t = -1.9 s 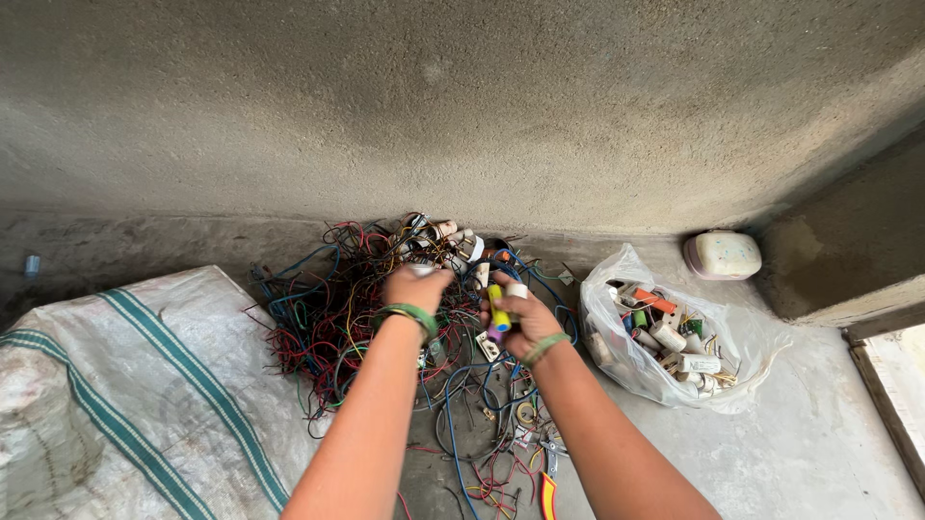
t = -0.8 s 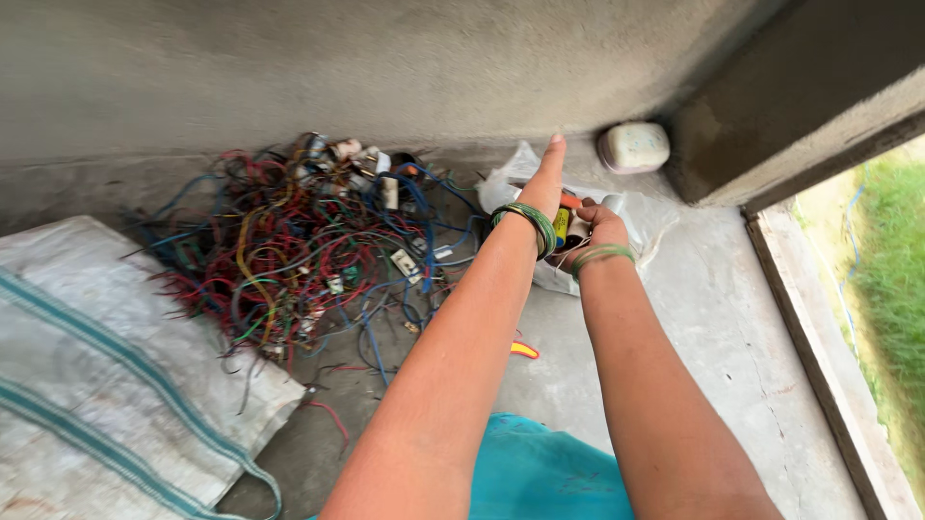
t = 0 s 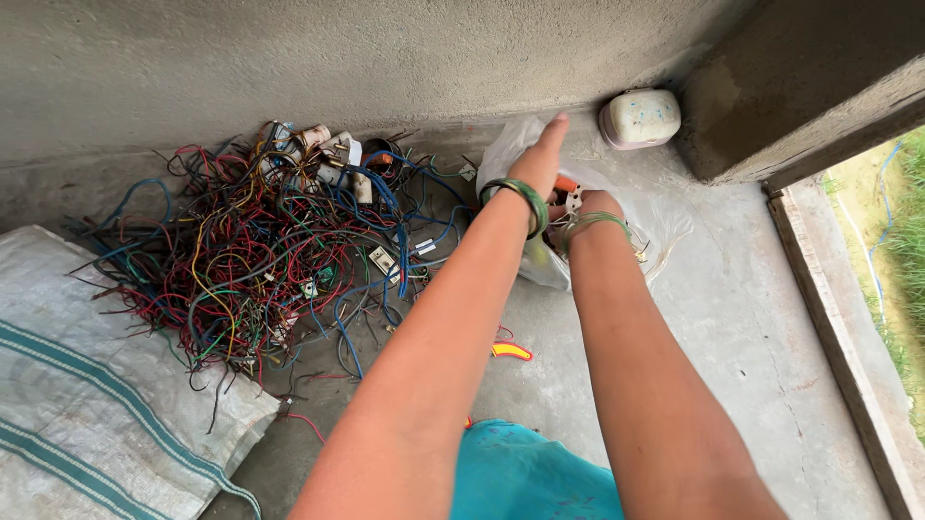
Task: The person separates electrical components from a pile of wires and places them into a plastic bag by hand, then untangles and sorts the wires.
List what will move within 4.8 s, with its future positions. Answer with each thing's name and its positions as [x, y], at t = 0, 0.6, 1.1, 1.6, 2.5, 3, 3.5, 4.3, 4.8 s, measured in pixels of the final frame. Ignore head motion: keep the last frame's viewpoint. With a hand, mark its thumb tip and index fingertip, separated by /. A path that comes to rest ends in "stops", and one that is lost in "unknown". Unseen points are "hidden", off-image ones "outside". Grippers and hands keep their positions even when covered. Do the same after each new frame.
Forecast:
tangle of coloured wires: [243, 260] [243, 260] [251, 255] [256, 273] [297, 235] [370, 233] [364, 211] [338, 268] [346, 297]
pair of white capacitors: hidden hidden hidden hidden [310, 330] [317, 326] [322, 325] [194, 254] [307, 310]
left hand: [562, 117]/[545, 147] [279, 183]/[299, 183] [310, 288]/[313, 262] [336, 362]/[339, 339] [192, 322]/[203, 326] [304, 341]/[300, 321] [298, 327]/[289, 318] [194, 243]/[207, 235] [316, 301]/[319, 297]
right hand: [586, 197]/[571, 193] [357, 212]/[351, 198] [352, 188]/[363, 168] [372, 306]/[368, 288] [357, 217]/[349, 208] [416, 207]/[407, 200] [416, 178]/[422, 173] [342, 338]/[335, 329] [346, 256]/[322, 234]

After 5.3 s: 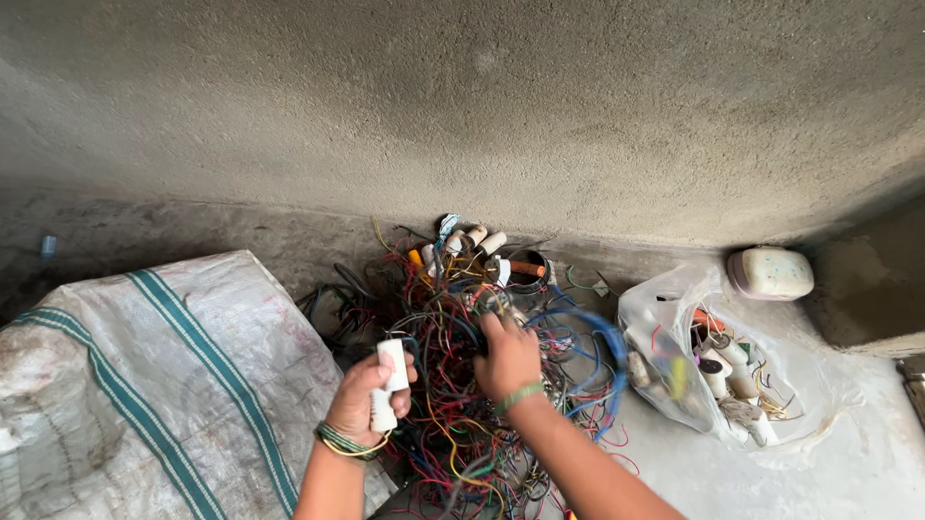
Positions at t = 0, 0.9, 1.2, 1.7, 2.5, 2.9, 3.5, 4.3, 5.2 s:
pair of white capacitors: [387, 384] [446, 353] [444, 355] [421, 360] [495, 381] [515, 279] [722, 341] hidden hidden
white cylindrical capacitor: hidden hidden [511, 336] [572, 255] [578, 240] [561, 305] [805, 318] hidden hidden
left hand: [388, 369]/[407, 357] [453, 337]/[448, 323] [446, 338]/[448, 325] [417, 343]/[430, 333] [513, 391]/[512, 374] [511, 265]/[541, 279] [716, 308]/[715, 308] [516, 257]/[518, 257] [459, 342]/[452, 345]
right hand: [482, 362]/[482, 332] [495, 333]/[497, 322] [501, 364]/[512, 333] [556, 272]/[579, 228] [563, 255]/[573, 231] [523, 309]/[527, 301] [749, 320]/[738, 308] [687, 299]/[689, 302] [483, 316]/[494, 291]

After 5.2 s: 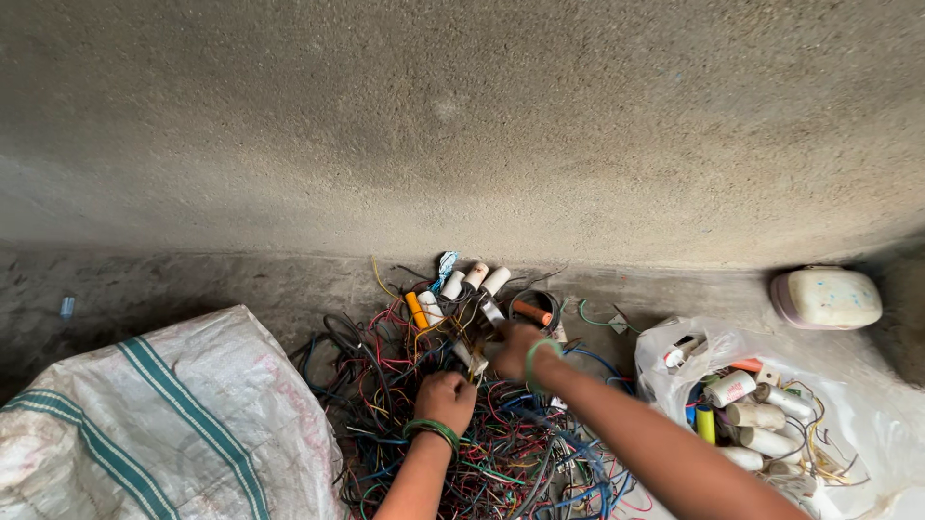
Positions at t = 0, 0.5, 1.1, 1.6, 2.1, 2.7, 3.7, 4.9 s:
white electrical plug: [491, 311] hidden hidden [570, 231] [522, 339] [544, 371] [733, 348] hidden
off-white capacitor with leads: [467, 355] [478, 371] [449, 348] [457, 278] [478, 350] [439, 341] [712, 399] hidden
left hand: [470, 385]/[464, 387] [465, 392]/[470, 350] [468, 344]/[457, 341] [471, 281]/[451, 239] [498, 348]/[505, 316] [425, 299]/[436, 307] [673, 274]/[756, 325] [591, 283]/[589, 291]
right hand: [494, 359]/[506, 329] [487, 359]/[478, 336] [516, 342]/[513, 317] [554, 286]/[560, 261] [530, 331]/[526, 327] [531, 357]/[526, 320] [742, 314]/[696, 322] [711, 312]/[708, 300]

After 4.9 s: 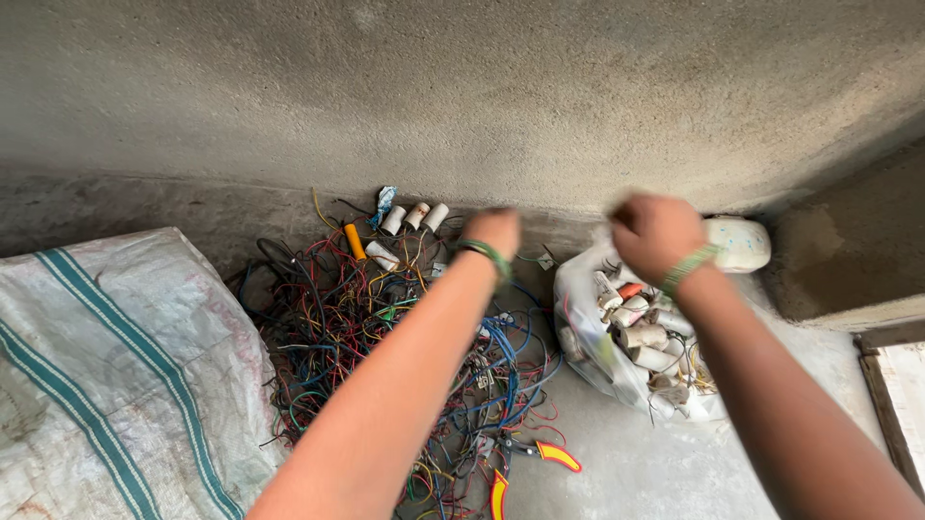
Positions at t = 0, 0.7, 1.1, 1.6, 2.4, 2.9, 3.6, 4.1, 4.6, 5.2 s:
orange cylindrical capacitor: hidden [456, 239] [513, 196] [519, 210] [527, 232] [603, 251] [769, 340] hidden hidden hidden
round dark metal cup: hidden [456, 252] [465, 230] [469, 261] [460, 226] [523, 217] [724, 313] [636, 281] hidden hidden
grey cylindrical capacitor: hidden hidden [497, 261] [517, 247] [529, 197] [590, 209] hidden hidden hidden hidden
left hand: [522, 216]/[522, 226] [468, 258]/[462, 273] [472, 278]/[462, 244] [461, 294]/[466, 288] [450, 263]/[452, 256] [492, 261]/[499, 247] [680, 335]/[686, 325] [622, 300]/[621, 294] [647, 322]/[643, 261] [440, 251]/[442, 232]
right hand: [616, 232]/[616, 223] [479, 252]/[477, 243] [544, 189]/[542, 188] [498, 271]/[513, 257] [544, 188]/[521, 191] [616, 196]/[566, 189] [755, 295]/[704, 285] [700, 326]/[682, 291] [636, 340]/[662, 301] [574, 263]/[570, 247]

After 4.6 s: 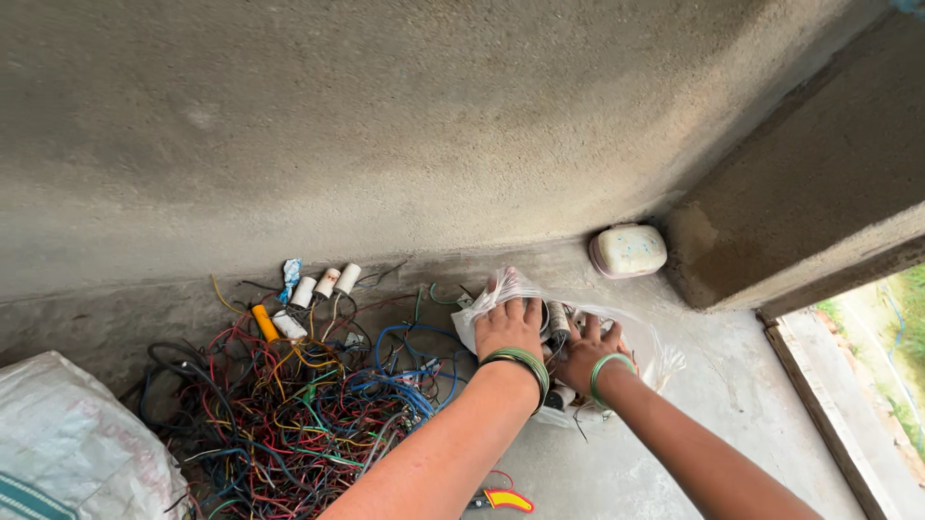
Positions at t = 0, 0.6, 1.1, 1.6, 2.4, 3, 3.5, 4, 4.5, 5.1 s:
yellow-orange cylindrical capacitor: [264, 322] [264, 322] hidden hidden [190, 321] [207, 319] [325, 362] [311, 342] [522, 315] hidden
white capacitor with yellow leads: [289, 326] [289, 326] hidden hidden [247, 350] [233, 348] [317, 385] [311, 370] [528, 330] hidden
bunch of three white capacitors: [327, 283] [327, 283] [319, 287] [329, 293] [293, 283] [323, 278] [376, 278] [434, 256] [597, 297] [575, 329]
left hand: [544, 350]/[531, 291] [331, 320]/[332, 300] [309, 316]/[279, 304] [287, 352]/[270, 326] [225, 319]/[176, 312] [203, 307]/[196, 302] [337, 320]/[332, 322] [306, 309]/[307, 315] [526, 299]/[528, 307] [506, 323]/[499, 322]
right hand: [546, 365]/[566, 320] [456, 312]/[453, 295] [343, 282]/[314, 266] [352, 295]/[337, 278] [294, 298]/[269, 277] [326, 301]/[312, 271] [370, 305]/[357, 275] [430, 281]/[428, 247] [597, 312]/[577, 275] [586, 367]/[589, 324]

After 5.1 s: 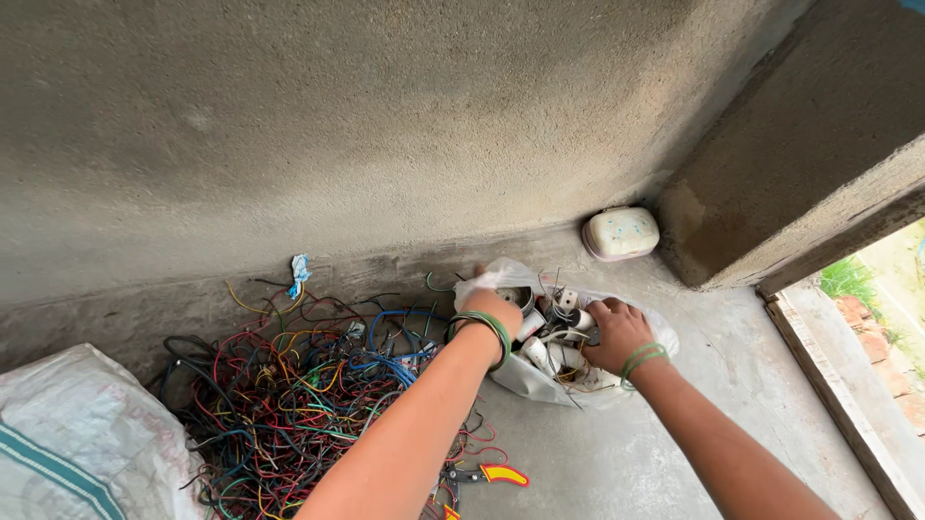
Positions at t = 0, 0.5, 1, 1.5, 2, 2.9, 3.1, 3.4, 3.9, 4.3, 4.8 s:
tangle of coloured wires: [296, 407] [296, 407] [296, 407] [301, 439] [293, 430] [291, 442] [295, 449] [300, 449] [304, 445] [298, 444] [306, 439]
translucent plastic bag: [561, 339] [572, 340] [556, 347] [542, 348] stops
bunch of three white capacitors: [575, 315] [596, 331] stops
small white switch plate: hidden hidden hidden [410, 423] [410, 423] [410, 423] [413, 406] [417, 382] [423, 343] hidden hidden
left hand: [504, 310]/[498, 310] [497, 316]/[496, 310] [487, 331]/[483, 324] [334, 517]/[343, 503] [359, 453]/[357, 437] [335, 517]/[350, 502] outside outside outside [388, 510]/[387, 464] [409, 482]/[410, 453]
right hand: [584, 349]/[586, 307] [632, 363]/[656, 296] [622, 340]/[626, 308] [440, 422]/[420, 410] [453, 484]/[440, 475] [417, 402]/[408, 397] [414, 433]/[403, 416] [419, 422]/[418, 395] [429, 361]/[418, 334] [421, 336]/[417, 303] [442, 361]/[437, 354]

